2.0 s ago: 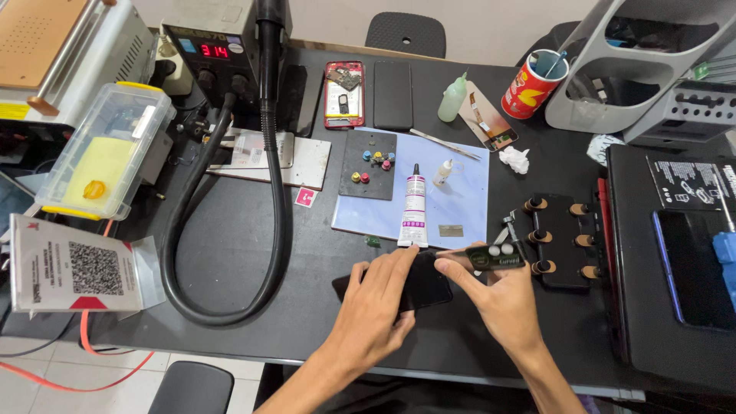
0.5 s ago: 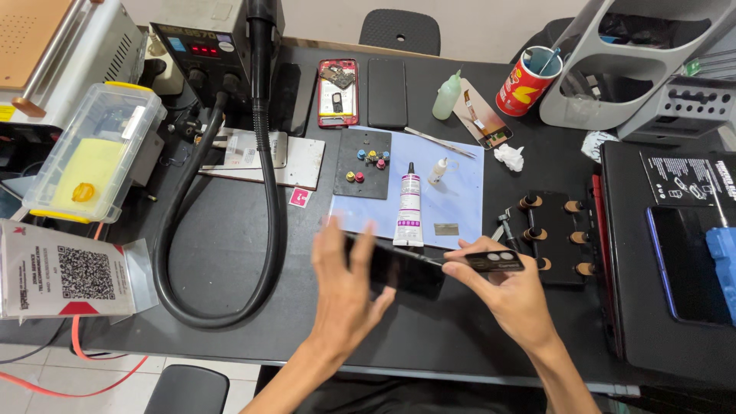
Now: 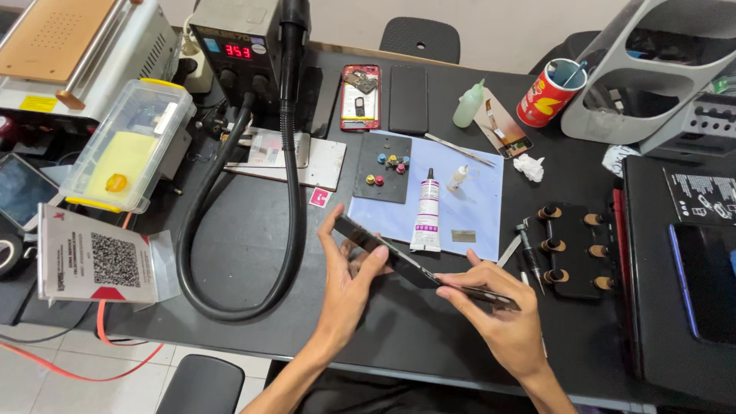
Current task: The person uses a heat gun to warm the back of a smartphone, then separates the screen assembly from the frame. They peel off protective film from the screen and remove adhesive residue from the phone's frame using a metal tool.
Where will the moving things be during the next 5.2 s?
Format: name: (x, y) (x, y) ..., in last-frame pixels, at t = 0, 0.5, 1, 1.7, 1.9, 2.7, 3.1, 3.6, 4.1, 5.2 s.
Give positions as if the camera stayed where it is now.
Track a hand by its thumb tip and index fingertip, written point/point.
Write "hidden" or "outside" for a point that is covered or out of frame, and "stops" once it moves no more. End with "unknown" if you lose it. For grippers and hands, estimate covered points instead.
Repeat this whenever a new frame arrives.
black smartphone screen assembly: (386, 253) (374, 256) (371, 254) (390, 264) (392, 261) (391, 295) (390, 298) (370, 264) (377, 251) (376, 213)
flat metal pry tool with dark handle: (476, 293) (456, 305) (453, 307) (447, 304) (451, 299) (448, 384) (451, 386) (473, 349) (475, 293) (442, 237)
left hand: (381, 253)/(338, 208) (386, 253)/(344, 224) (386, 251)/(350, 226) (399, 265)/(370, 233) (388, 265)/(363, 224) (381, 331)/(328, 262) (381, 331)/(346, 274) (346, 264)/(312, 220) (334, 234)/(355, 232) (367, 248)/(381, 202)
right hand: (445, 293)/(443, 280) (430, 297)/(431, 289) (429, 304)/(427, 294) (421, 293)/(423, 285) (422, 288)/(426, 281) (423, 346)/(428, 344) (419, 347)/(424, 342) (438, 309)/(448, 306) (440, 285)/(447, 277) (407, 232)/(408, 219)

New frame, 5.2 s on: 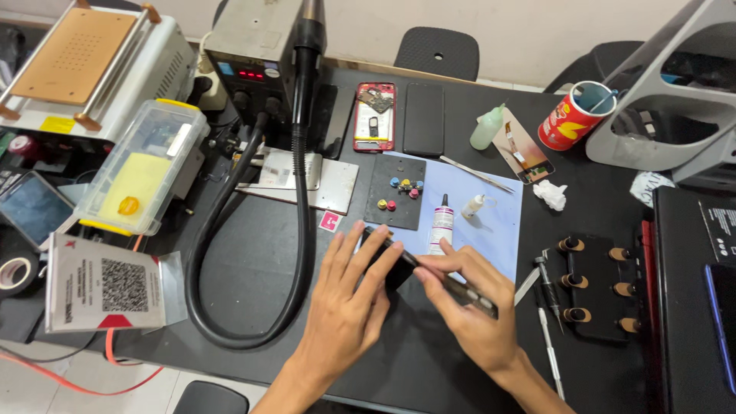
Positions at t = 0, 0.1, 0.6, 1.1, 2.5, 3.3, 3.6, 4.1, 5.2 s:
black smartphone screen assembly: (391, 253) (393, 253) (387, 256) (385, 257) (410, 286) (420, 301) (431, 292) (410, 292) (414, 301)
flat metal pry tool with dark handle: (462, 292) (456, 295) (442, 308) (432, 312) (494, 254) stops
left hand: (381, 288)/(397, 244) (376, 289)/(396, 244) (375, 286)/(402, 255) (379, 289)/(400, 260) (415, 313)/(452, 298) (420, 333)/(461, 316) (399, 310)/(382, 237) (427, 344)/(413, 258) (427, 348)/(414, 266)
right hand: (423, 274)/(426, 261) (422, 281)/(425, 271) (414, 300)/(418, 292) (412, 307)/(415, 300) (540, 282)/(556, 252) (447, 351)/(448, 284) (458, 337)/(476, 275) (445, 358)/(451, 292) (443, 362)/(451, 298)

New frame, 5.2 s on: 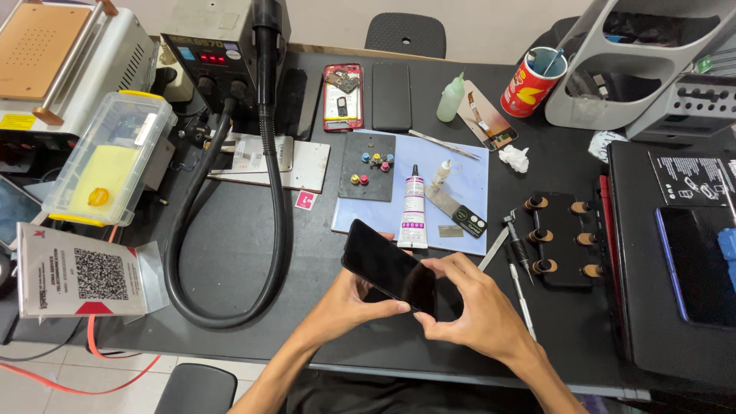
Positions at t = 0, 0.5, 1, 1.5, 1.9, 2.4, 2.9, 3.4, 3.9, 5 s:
black smartphone screen assembly: (390, 268) (391, 269) (397, 278) (394, 292) (393, 305) (390, 286) (391, 271) (399, 279) (405, 280) (400, 276)
black heat gun with hose: (266, 53) (266, 53) (266, 53) (266, 53) (275, 37) (262, 17) (241, 81) (349, 157) (389, 205) (364, 199)
left hand: (404, 310)/(389, 236) (406, 310)/(390, 237) (324, 231)/(332, 207) (268, 92)/(293, 86) (262, 69)/(259, 49) (275, 36)/outside (156, 95)/(197, 67) (307, 147)/(335, 131) (402, 202)/(414, 184) (375, 201)/(379, 195)
right hand: (420, 322)/(425, 262) (421, 322)/(427, 263) (433, 322)/(440, 263) (429, 323)/(435, 273) (444, 305)/(441, 292) (426, 319)/(435, 267) (429, 308)/(429, 247) (436, 318)/(437, 257) (435, 318)/(441, 260) (435, 312)/(444, 255)

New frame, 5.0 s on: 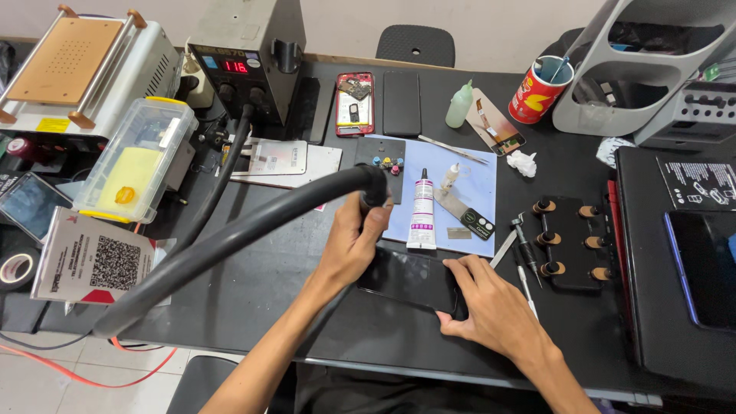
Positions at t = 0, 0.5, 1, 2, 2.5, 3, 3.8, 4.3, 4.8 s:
black smartphone screen assembly: (407, 279) (431, 258) (415, 263) (413, 259) (422, 261) (419, 262) stops
black heat gun with hose: (373, 204) (359, 198) (376, 211) (367, 187) (396, 217) (386, 211) (385, 210) (386, 209) (370, 201)
white and purple glue tube: (422, 213) (430, 207) (440, 204) stops
left hand: (383, 205)/(387, 199) (362, 194)/(371, 180) (370, 202)/(384, 183) (376, 191)/(384, 184) (413, 219)/(413, 219) (404, 214)/(403, 211) (400, 208)/(393, 192) (402, 206)/(395, 190) (392, 195)/(384, 193)
right hand: (441, 316)/(450, 259) (456, 294)/(475, 242) (441, 300)/(456, 246) stops

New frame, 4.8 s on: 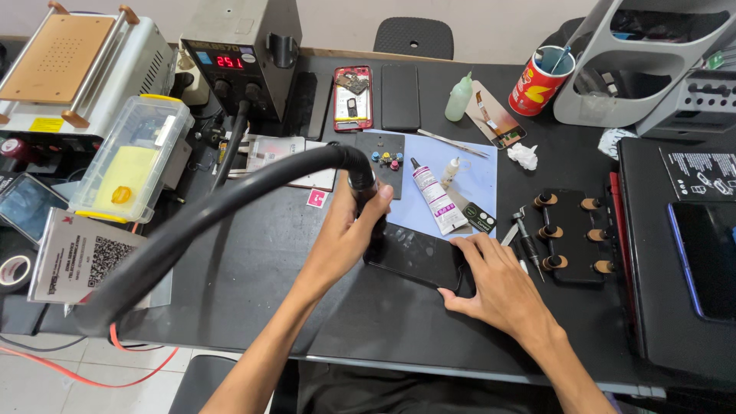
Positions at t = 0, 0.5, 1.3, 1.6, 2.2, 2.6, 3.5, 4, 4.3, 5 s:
black smartphone screen assembly: (415, 256) (418, 258) (428, 268) (422, 259) (414, 257) (414, 257) (413, 257) (413, 257) (414, 257) (427, 263)
black heat gun with hose: (367, 198) (396, 207) (418, 223) (405, 213) (357, 188) (375, 201) (379, 202) (368, 197) (376, 202) (405, 222)
left hand: (389, 192)/(381, 189) (420, 216)/(417, 192) (442, 243)/(436, 233) (425, 234)/(426, 189) (377, 187)/(372, 176) (393, 199)/(389, 182) (400, 203)/(393, 191) (390, 195)/(382, 196) (397, 208)/(389, 206) (425, 237)/(421, 231)

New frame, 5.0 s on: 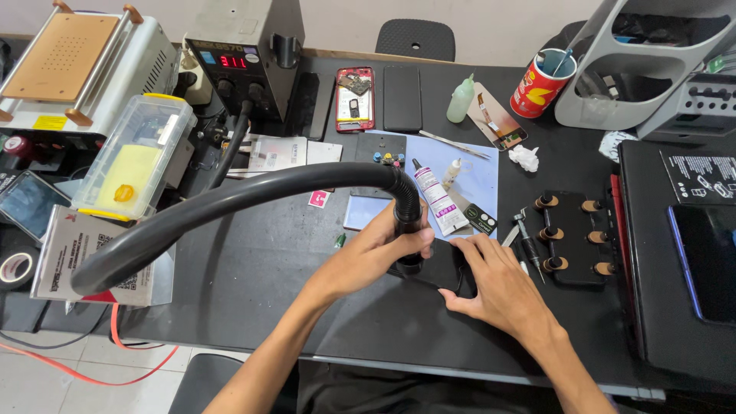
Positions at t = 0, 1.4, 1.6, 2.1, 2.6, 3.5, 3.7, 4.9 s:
black smartphone screen assembly: (428, 263) (417, 257) stops
black heat gun with hose: (407, 221) (388, 206) (399, 211) (375, 201) (374, 206) (388, 213) (366, 203) (394, 210)
left hand: (428, 236)/(424, 230) (406, 207)/(402, 195) (419, 215)/(416, 202) (395, 200)/(387, 187) (395, 216)/(388, 212) (406, 231)/(403, 222) (389, 210)/(384, 203) (414, 216)/(410, 205)

